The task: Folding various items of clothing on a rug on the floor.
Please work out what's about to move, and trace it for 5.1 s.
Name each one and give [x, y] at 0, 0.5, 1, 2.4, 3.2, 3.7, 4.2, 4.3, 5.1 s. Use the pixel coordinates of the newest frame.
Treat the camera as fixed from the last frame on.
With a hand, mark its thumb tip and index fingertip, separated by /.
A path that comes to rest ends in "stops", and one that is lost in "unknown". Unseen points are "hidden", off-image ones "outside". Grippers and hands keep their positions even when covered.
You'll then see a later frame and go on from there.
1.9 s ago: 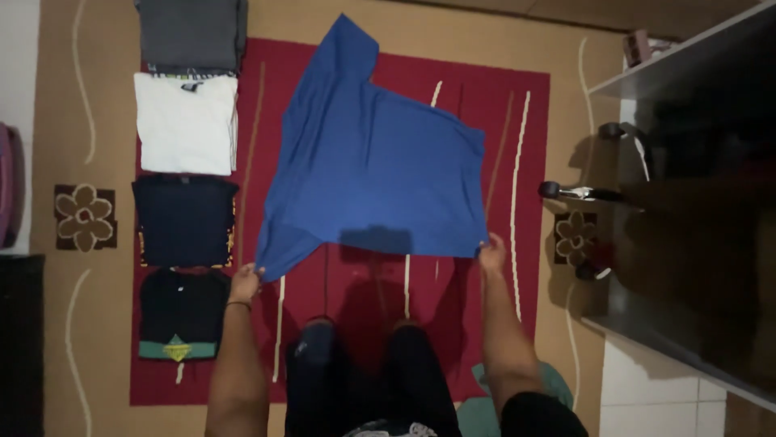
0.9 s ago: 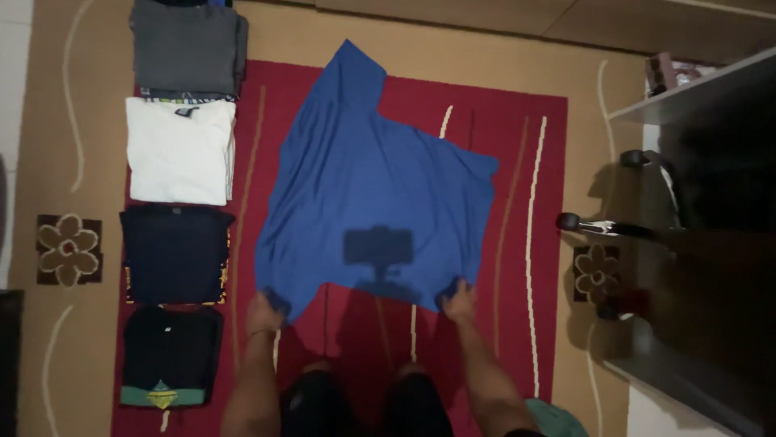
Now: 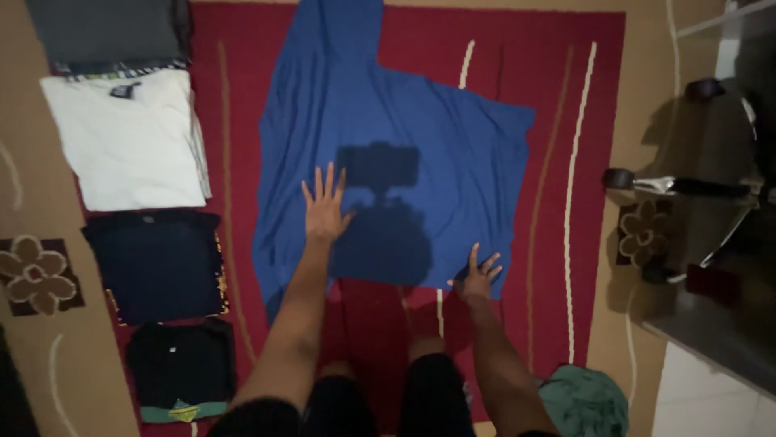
blue T-shirt: [382, 172] [382, 172] [382, 172] [395, 162] [396, 177] [399, 156] [402, 133] stops
left hand: [355, 215]/[342, 170] [357, 222]/[354, 168] [362, 234]/[362, 173] [283, 232]/[278, 222] [295, 300]/[295, 284] [271, 225]/[282, 224] [291, 193]/[254, 168] [298, 207]/[258, 179] [247, 207]/[254, 203]
right hand: [446, 281]/[479, 243] [447, 288]/[473, 248] [411, 250]/[422, 190] [447, 273]/[447, 250] [515, 267]/[546, 271] [526, 279]/[544, 251] [532, 243]/[549, 220] [516, 239]/[528, 215] [551, 237]/[560, 219]

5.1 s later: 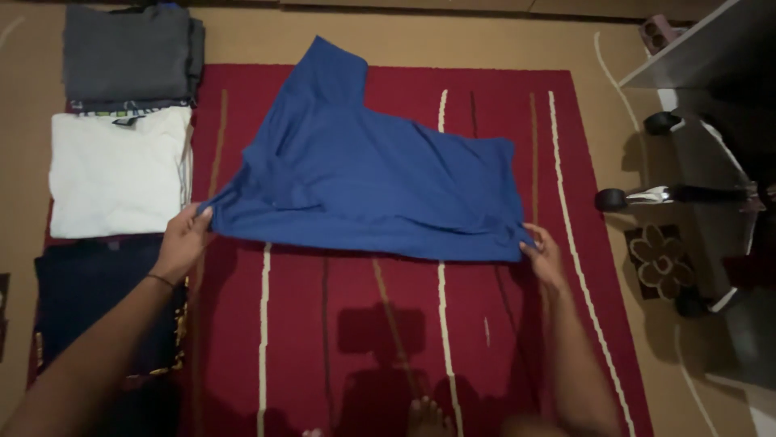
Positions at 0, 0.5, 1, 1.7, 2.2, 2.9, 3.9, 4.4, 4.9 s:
blue T-shirt: [370, 180] [368, 227] [370, 235] [374, 230] [377, 228] [369, 227] [363, 238] stops
left hand: [211, 211]/[219, 212] [231, 296]/[230, 307] [231, 288]/[219, 274] [272, 218]/[272, 215] [283, 239]/[287, 231] [250, 286]/[219, 271] [230, 304]/[211, 303] [207, 286]/[199, 284] [224, 244]/[211, 249]
right hand: [520, 242]/[523, 224] [528, 299]/[524, 287] [520, 277]/[538, 258] [502, 248]/[504, 245] [487, 255]/[488, 241] [509, 259]/[535, 249] [516, 299]/[533, 287] [528, 285]/[533, 275] [460, 249]/[478, 222]

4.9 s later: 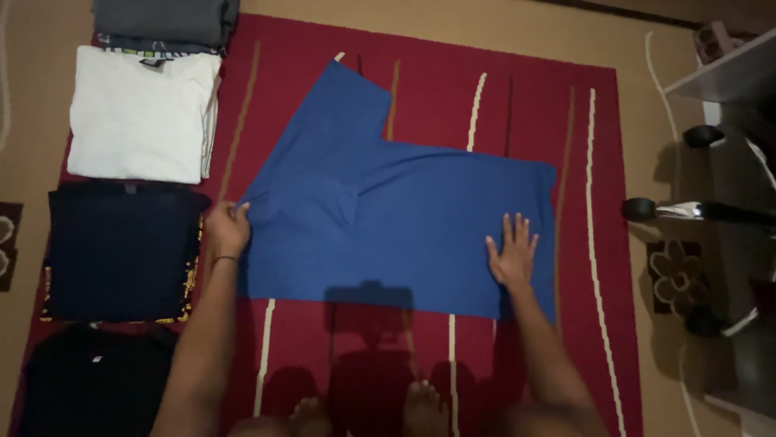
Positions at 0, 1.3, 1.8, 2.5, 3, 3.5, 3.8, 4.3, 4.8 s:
blue T-shirt: [390, 216] [398, 204] [386, 210] [401, 208] [396, 240] [390, 244] [393, 244] [390, 249] [390, 250]
left hand: [250, 205]/[236, 208] [301, 94]/[283, 77] [291, 81]/[285, 71] [305, 86]/[307, 83] [257, 238]/[270, 238] [298, 275]/[289, 256] [291, 256]/[301, 247] [277, 218]/[256, 208] [263, 189]/[248, 183]
right hand: [488, 237]/[508, 213] [490, 148]/[509, 130] [491, 149]/[512, 126] [519, 163]/[521, 135] [548, 252]/[547, 232] [535, 249]/[555, 248] [549, 263]/[555, 252] [523, 255]/[540, 254] [499, 245]/[522, 225]

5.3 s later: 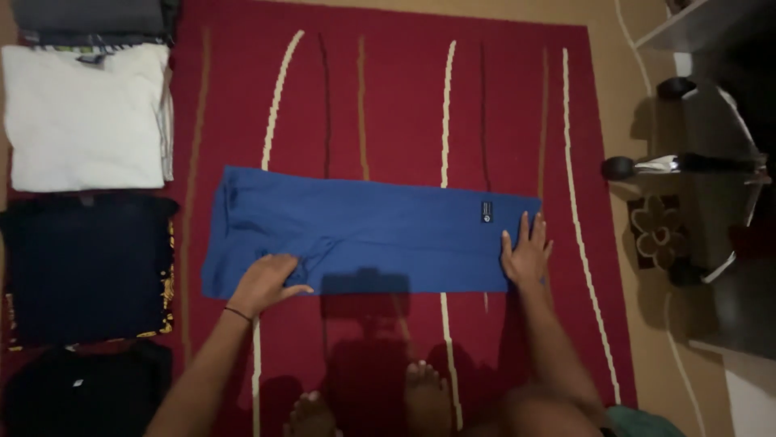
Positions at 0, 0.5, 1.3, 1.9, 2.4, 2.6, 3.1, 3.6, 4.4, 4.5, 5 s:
blue T-shirt: [370, 237] [364, 242] [365, 237] [334, 244] [324, 246] [324, 246] [323, 246] [325, 256] [317, 241] stops
left hand: [309, 289]/[296, 264] [285, 260]/[276, 231] [281, 252]/[265, 220] [359, 247]/[357, 228] [400, 262]/[393, 251] [407, 262]/[398, 253] [399, 262]/[395, 252] [386, 274]/[377, 243] [397, 258]/[392, 227] [393, 255]/[383, 222] [390, 259]/[378, 224]
right hand: [504, 231]/[529, 213] [507, 237]/[535, 241] [514, 233]/[523, 225] [436, 234]/[449, 211] [432, 215]/[435, 190] [422, 209]/[423, 186] [413, 201]/[412, 189] [411, 250]/[421, 216] [419, 250]/[437, 218] [431, 240]/[451, 213] [397, 233]/[405, 199]

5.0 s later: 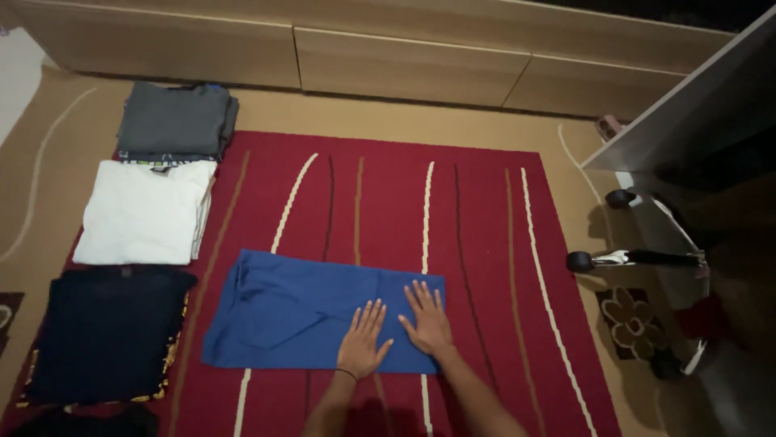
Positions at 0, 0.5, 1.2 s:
right hand: [399, 316]/[407, 284] [427, 292]/[443, 269] [419, 304]/[430, 279]

